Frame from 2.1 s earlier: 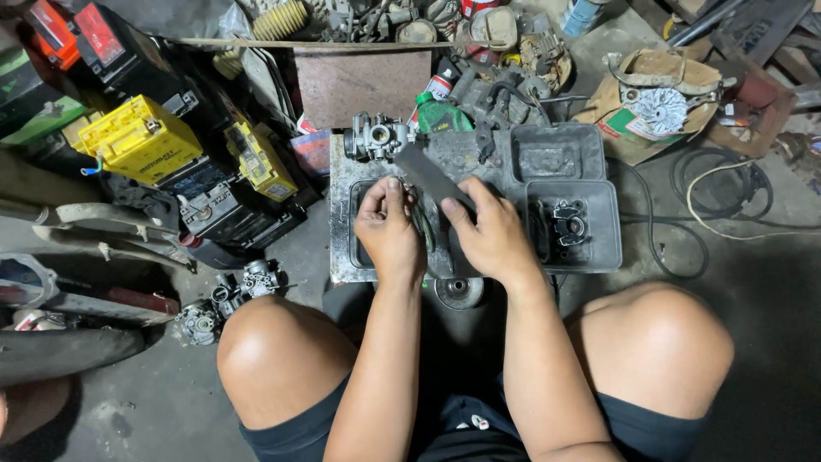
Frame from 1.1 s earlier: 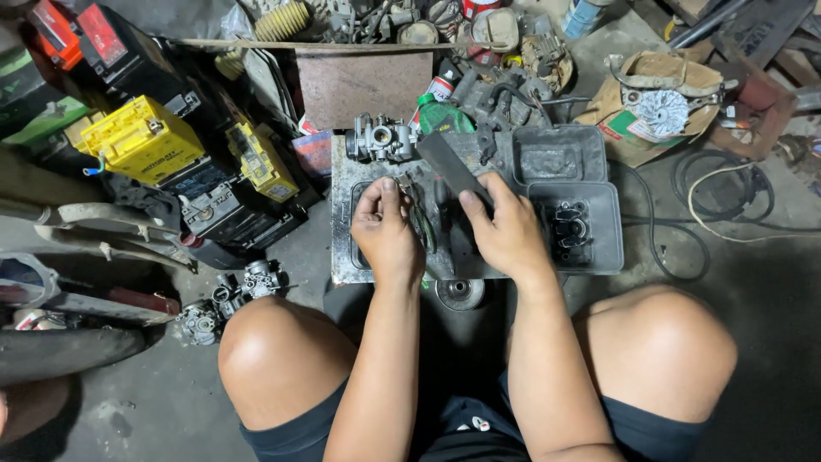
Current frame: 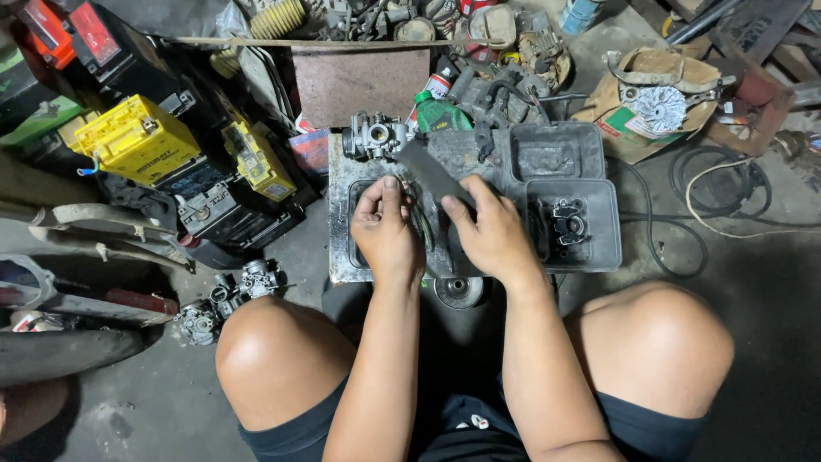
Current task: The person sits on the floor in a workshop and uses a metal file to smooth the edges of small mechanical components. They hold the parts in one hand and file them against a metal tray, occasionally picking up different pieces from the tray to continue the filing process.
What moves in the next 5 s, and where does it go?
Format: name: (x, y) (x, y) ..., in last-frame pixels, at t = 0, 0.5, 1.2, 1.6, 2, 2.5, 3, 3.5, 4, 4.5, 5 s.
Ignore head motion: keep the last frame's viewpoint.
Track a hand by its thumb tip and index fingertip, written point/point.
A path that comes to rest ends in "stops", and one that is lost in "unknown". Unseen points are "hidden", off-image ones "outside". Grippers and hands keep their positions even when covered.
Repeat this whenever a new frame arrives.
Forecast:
flat dark-handled wire brush: (435, 176) (429, 182) (487, 161) (502, 162) (484, 175) (457, 176) (465, 178) (478, 164) (472, 169) (459, 178) (459, 179)
small metal carburetor part: (405, 186) (405, 188) (436, 191) (451, 187) (438, 177) (431, 183) (437, 185) (425, 181) stops
left hand: (390, 182)/(391, 181) (391, 181)/(391, 180) (435, 188)/(434, 185) (466, 208)/(449, 175) (439, 189)/(441, 186) (426, 186)/(433, 182) (437, 189)/(443, 187) (424, 186)/(428, 184) stops
right hand: (444, 201)/(452, 199) (442, 206)/(450, 199) (465, 197)/(470, 191) (470, 192)/(469, 191) (458, 202)/(452, 197) (462, 192)/(472, 179) (471, 193)/(478, 179) (484, 184)/(493, 172) (478, 186)/(488, 174) (465, 193)/(472, 180) (466, 195)/(472, 182)

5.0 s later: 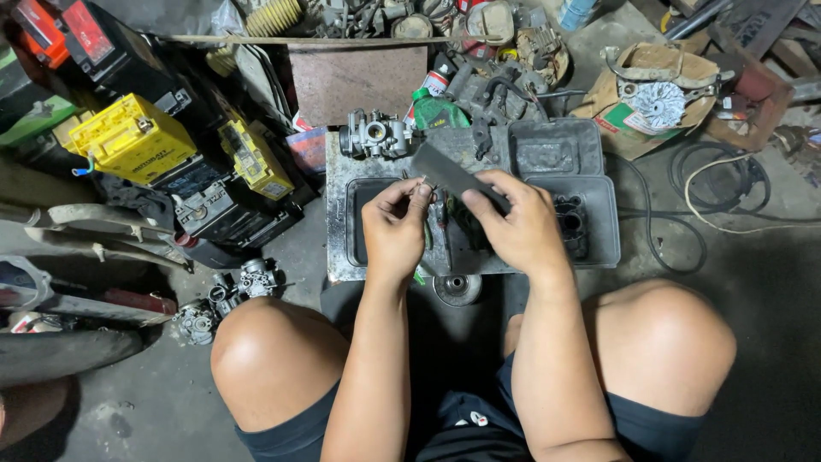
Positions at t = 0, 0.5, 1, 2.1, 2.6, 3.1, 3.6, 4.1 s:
flat dark-handled wire brush: (457, 177) (459, 173) (467, 168) (505, 153) (500, 149) (448, 174) (434, 176) (425, 182)
small metal carburetor part: (427, 184) (429, 183) (434, 183) (468, 184) (467, 181) (419, 180) (415, 181) (397, 179)
left hand: (426, 187)/(431, 183) (426, 187)/(431, 184) (427, 187)/(434, 185) (450, 207)/(447, 165) (451, 197)/(450, 186) (416, 182)/(414, 178) (414, 182)/(410, 178) (396, 181)/(397, 176)
right hand: (464, 193)/(469, 180) (468, 189)/(474, 180) (473, 185)/(478, 178) (488, 184)/(486, 190) (481, 182)/(480, 188) (462, 194)/(471, 193) (440, 193)/(455, 200) (430, 198)/(443, 208)

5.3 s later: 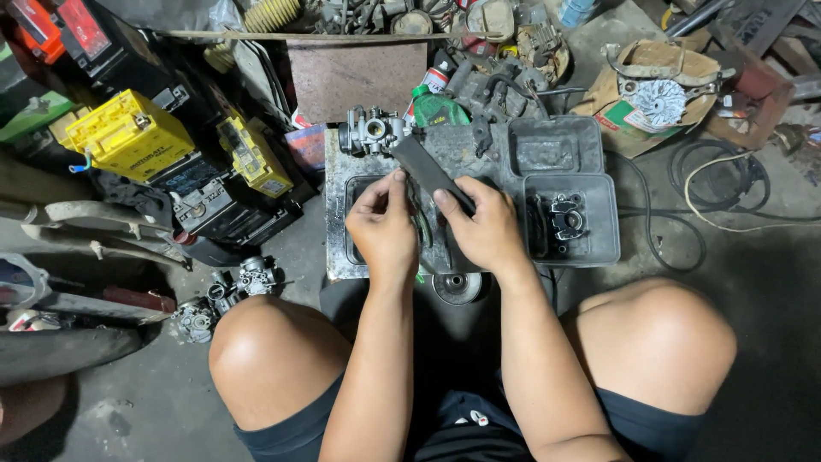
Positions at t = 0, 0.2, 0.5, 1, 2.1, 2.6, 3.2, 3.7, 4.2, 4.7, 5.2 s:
flat dark-handled wire brush: (430, 173) (434, 169) (431, 170) (435, 168) (431, 169) (436, 163) (434, 169) (448, 159) (445, 157) (450, 163) (450, 163)
small metal carburetor part: (402, 173) (408, 170) (411, 174) (414, 173) (410, 174) (408, 170) (409, 172) (410, 168) (414, 170) (420, 174) (428, 174)
left hand: (399, 176)/(401, 175) (406, 177)/(408, 176) (409, 179)/(411, 176) (410, 176)/(410, 175) (407, 178)/(408, 177) (404, 176)/(407, 179) (405, 177)/(410, 180) (403, 172)/(407, 174) (407, 176)/(412, 177) (412, 179)/(418, 182) (422, 181)/(427, 182)
right hand: (438, 191)/(446, 203) (436, 182)/(448, 194) (437, 189)/(446, 204) (439, 186)/(447, 202) (435, 186)/(446, 204) (440, 179)/(446, 204) (439, 184)/(448, 201) (452, 177)/(454, 196) (450, 182)/(458, 202) (453, 185)/(460, 199) (451, 181)/(461, 189)

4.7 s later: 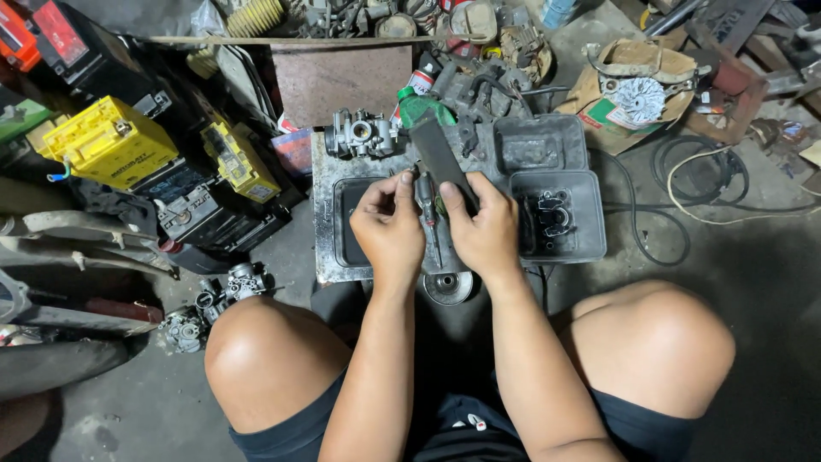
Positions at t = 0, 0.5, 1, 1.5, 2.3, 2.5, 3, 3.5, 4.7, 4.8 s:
flat dark-handled wire brush: (441, 160) (441, 161) (442, 158) (436, 165) (425, 168) (433, 165) (432, 166) (426, 170) stops
right hand: (444, 182)/(452, 197) (443, 179)/(453, 187) (447, 178)/(458, 185) (441, 181)/(452, 189) (432, 190)/(434, 213) (436, 185)/(446, 191) (436, 184)/(441, 197) (432, 186)/(441, 194) (437, 186)/(446, 189) (427, 189)/(439, 190)

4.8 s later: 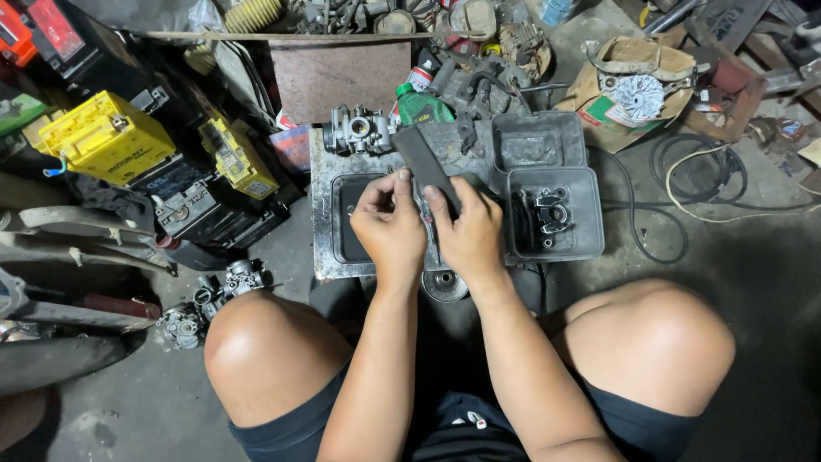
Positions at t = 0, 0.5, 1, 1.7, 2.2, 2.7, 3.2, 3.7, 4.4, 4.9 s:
flat dark-handled wire brush: (426, 168) (429, 167) (435, 165) (430, 165) (431, 161) (433, 160) (427, 165) (433, 160) (513, 144) (479, 170)
small metal carburetor part: (407, 169) (408, 170) (409, 167) (413, 171) (414, 170) (415, 167) (405, 167) (410, 169) (462, 188) (454, 197)
left hand: (404, 174)/(409, 178) (404, 173)/(409, 181) (406, 170)/(409, 175) (414, 175)/(419, 180) (411, 178)/(416, 185) (413, 174)/(420, 178) (406, 171)/(411, 173) (404, 172)/(411, 175) (438, 186)/(443, 189) (450, 190)/(451, 194)
right hand: (428, 187)/(439, 187) (434, 188)/(445, 186) (435, 185)/(443, 191) (433, 186)/(434, 204) (432, 184)/(431, 197) (435, 182)/(434, 199) (426, 184)/(428, 197) (433, 181)/(436, 197) (485, 172)/(483, 176) (466, 211)/(466, 206)

